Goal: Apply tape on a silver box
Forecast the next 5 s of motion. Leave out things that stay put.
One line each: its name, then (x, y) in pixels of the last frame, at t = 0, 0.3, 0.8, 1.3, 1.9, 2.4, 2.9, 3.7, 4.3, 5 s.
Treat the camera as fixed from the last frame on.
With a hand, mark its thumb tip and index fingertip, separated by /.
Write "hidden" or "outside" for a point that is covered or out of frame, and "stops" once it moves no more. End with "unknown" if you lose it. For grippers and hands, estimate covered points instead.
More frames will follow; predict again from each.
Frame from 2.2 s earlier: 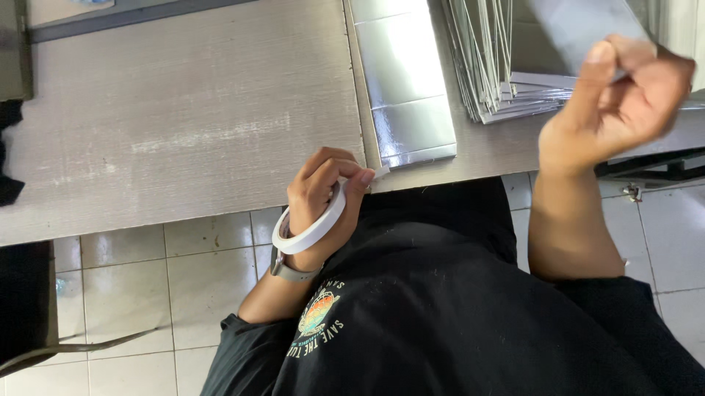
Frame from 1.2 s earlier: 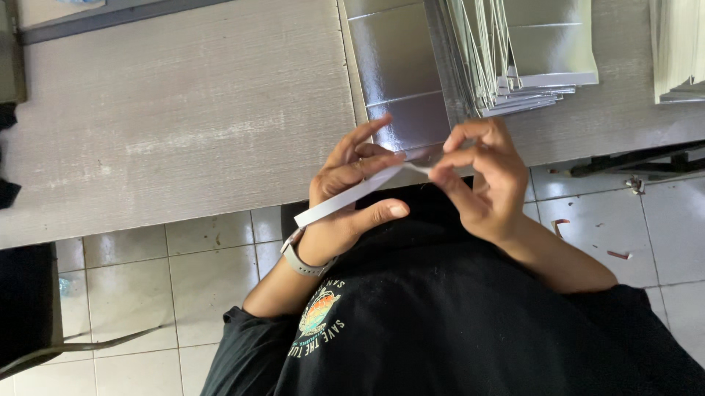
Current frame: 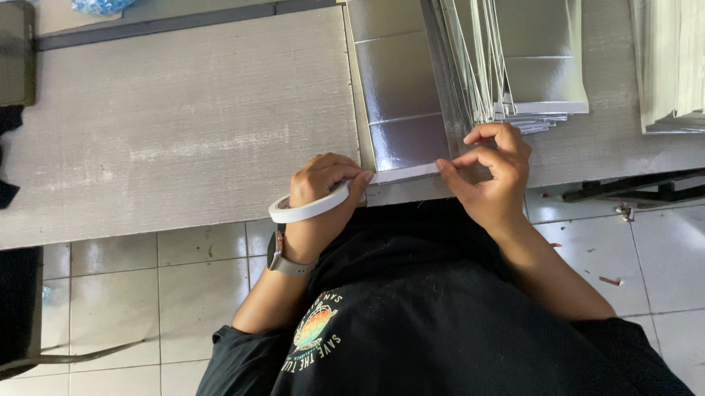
white tape roll: (310, 204) (309, 202) (309, 201) (310, 204) (270, 255) (292, 234) (295, 227) (294, 225) (303, 224) (333, 222)
flat silver box blank: (398, 64) (398, 64) (398, 64) (398, 64) (398, 64) (398, 64) (386, 46) (498, 1) (523, 10) (523, 10)
left hand: (370, 173)/(363, 180) (371, 172)/(362, 178) (371, 172)/(363, 176) (370, 171)/(364, 175) (325, 186)/(323, 196) (350, 177)/(348, 187) (356, 170)/(350, 181) (353, 173)/(348, 181) (366, 177)/(362, 182) (406, 208)/(402, 177)
right hand: (439, 159)/(455, 169) (438, 159)/(454, 170) (445, 153)/(477, 164) (384, 170)/(368, 128) (381, 167)/(362, 121) (400, 176)/(404, 128) (402, 185)/(402, 148) (554, 82)/(573, 109) (542, 118)/(532, 111) (423, 195)/(430, 193)

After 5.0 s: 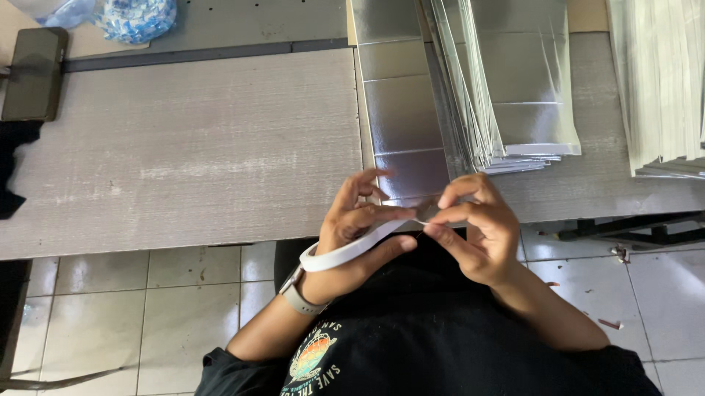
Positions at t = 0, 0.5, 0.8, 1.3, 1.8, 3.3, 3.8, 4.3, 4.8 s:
white tape roll: (342, 249) (318, 233) (318, 232) (319, 232) (320, 232) (313, 257) (335, 248) stops
flat silver box blank: (400, 95) (400, 95) (400, 95) (400, 95) (400, 95) (404, 98) (529, 69) stops
left hand: (413, 238)/(409, 207) (383, 206)/(376, 206) (380, 203)/(374, 207) (378, 202)/(372, 207) (379, 201)/(371, 206) (374, 207)/(365, 216) (401, 221)/(387, 208) (390, 212)/(382, 200) (395, 213)/(385, 200)
right hand: (428, 226)/(434, 225) (444, 189)/(460, 199) (440, 192)/(459, 203) (443, 192)/(457, 204) (446, 190)/(479, 209) (413, 216)/(409, 184) (558, 123)/(567, 129) (552, 157)/(528, 143) (444, 207)/(452, 177)

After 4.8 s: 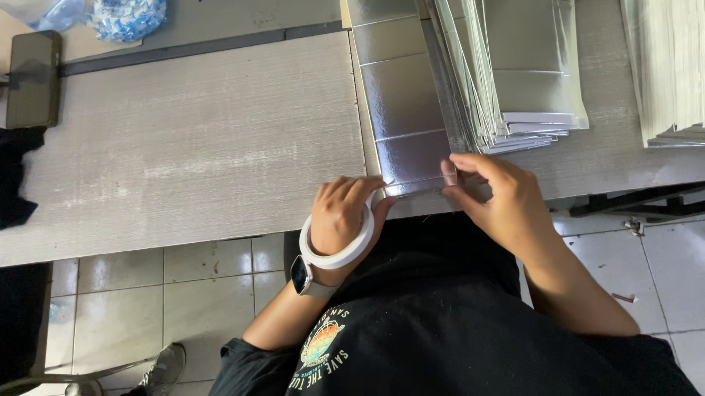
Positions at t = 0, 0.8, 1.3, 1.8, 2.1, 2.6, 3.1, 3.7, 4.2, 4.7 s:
white tape roll: (337, 236) (327, 224) (325, 216) (327, 216) (328, 216) (327, 218) (327, 221) (304, 264) (318, 247) (325, 241)
flat silver box blank: (400, 78) (400, 78) (400, 78) (400, 78) (400, 78) (400, 78) (400, 78) (400, 78) (395, 71) (576, 35)
left hand: (395, 197)/(384, 185) (395, 210)/(382, 177) (382, 189)/(377, 191) (382, 188)/(377, 190) (381, 188)/(377, 191) (383, 187)/(375, 191) (375, 190)/(369, 192) (356, 199)/(354, 206) (371, 193)/(366, 199) (381, 196)/(378, 197)
right hand: (446, 189)/(452, 157) (447, 176)/(457, 185) (446, 171)/(458, 180) (446, 171)/(457, 181) (445, 172)/(462, 183) (426, 176)/(421, 139) (387, 184)/(358, 146) (386, 185)/(374, 137) (428, 178)/(417, 154) (586, 104)/(594, 92)

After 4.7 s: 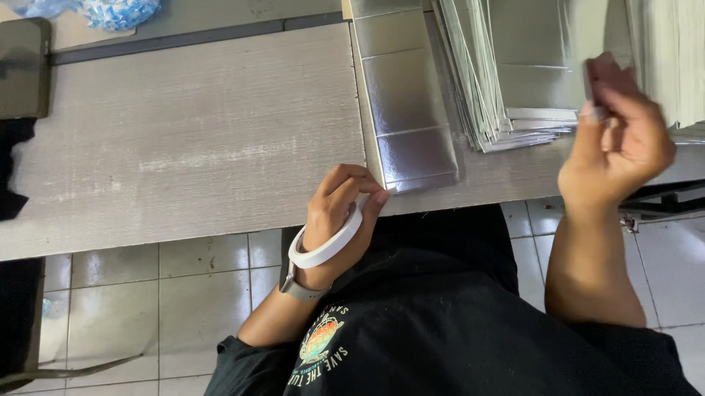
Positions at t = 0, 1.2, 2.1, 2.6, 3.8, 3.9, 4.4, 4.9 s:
white tape roll: (325, 236) (322, 222) (325, 222) (329, 224) (293, 261) (300, 254) (315, 246) (323, 242)
flat silver box blank: (584, 27) (533, 39) stops
flat silver box blank: (403, 74) (403, 74) (403, 74) (403, 74) (403, 74) (403, 74) (400, 43) (556, 22)
left hand: (383, 191)/(379, 193) (387, 187)/(378, 187) (381, 185)/(375, 189) (381, 184)/(375, 189) (343, 193)/(340, 203) (353, 191)/(349, 201) (373, 191)/(365, 205) (384, 195)/(376, 202)
right hand: (592, 99)/(601, 87) (447, 168)/(461, 178) (446, 169)/(462, 177) (405, 178)/(403, 150) (386, 183)/(382, 145) (376, 192)/(380, 144) (436, 148)/(429, 132) (592, 101)/(571, 76)

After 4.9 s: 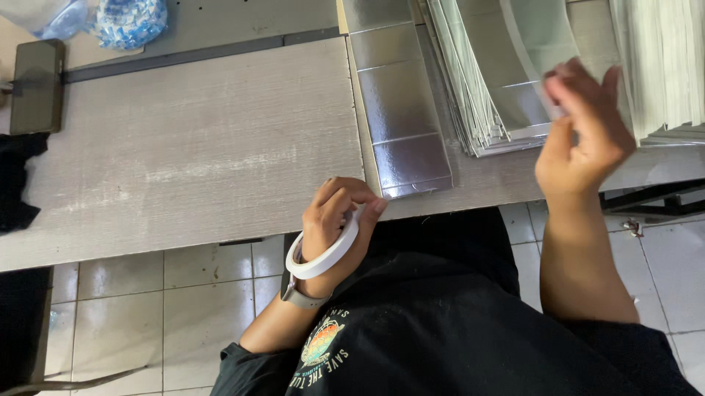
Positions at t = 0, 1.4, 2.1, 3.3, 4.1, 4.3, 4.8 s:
white tape roll: (323, 245) (323, 222) (324, 221) (328, 233) (299, 252) (314, 246) (322, 241)
flat silver box blank: (540, 33) (515, 47) (515, 47) (515, 47) (515, 47) (515, 47) hidden
flat silver box blank: (398, 85) (398, 85) (398, 85) (398, 85) (398, 85) (398, 85) (541, 51)
left hand: (381, 199)/(373, 206) (383, 190)/(376, 196) (382, 189)/(375, 196) (375, 190)/(370, 196) (344, 186)/(343, 192) (364, 190)/(361, 194) (376, 196)/(375, 199)
right hand: (578, 105)/(556, 82) (441, 175)/(458, 188) (437, 173)/(457, 189) (384, 186)/(356, 146) (381, 194)/(375, 152) (406, 207)/(405, 160) (588, 106)/(597, 120)

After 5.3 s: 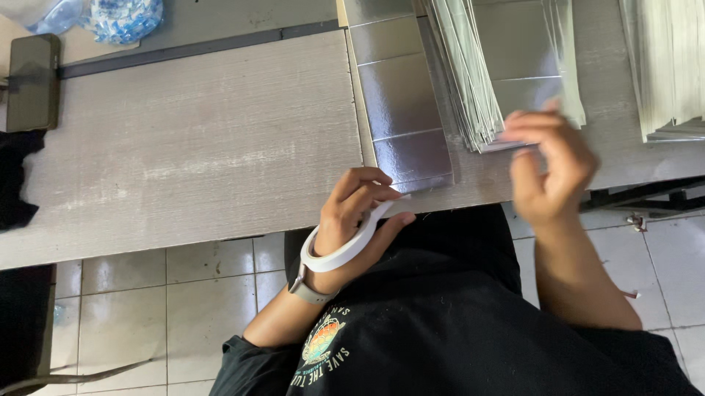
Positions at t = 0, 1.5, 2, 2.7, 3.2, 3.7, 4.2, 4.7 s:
white tape roll: (338, 241) (315, 223) (317, 224) (324, 242) (304, 249) (317, 244) (334, 242) (350, 232)
flat silver box blank: (398, 79) (398, 79) (398, 79) (398, 79) (398, 79) (537, 38) (524, 44) (524, 44)
left hand: (411, 214)/(397, 199) (372, 186)/(365, 191) (373, 185)/(365, 189) (379, 192)/(366, 205) (364, 192)/(354, 200) (378, 198)/(371, 202) (407, 216)/(397, 200) (424, 234)/(415, 183)
right hand: (527, 147)/(505, 138) (439, 170)/(456, 178) (433, 169)/(450, 154) (383, 180)/(357, 139) (398, 204)/(397, 162) (583, 87)/(620, 67) (531, 137)/(511, 131) (433, 200)/(442, 200)

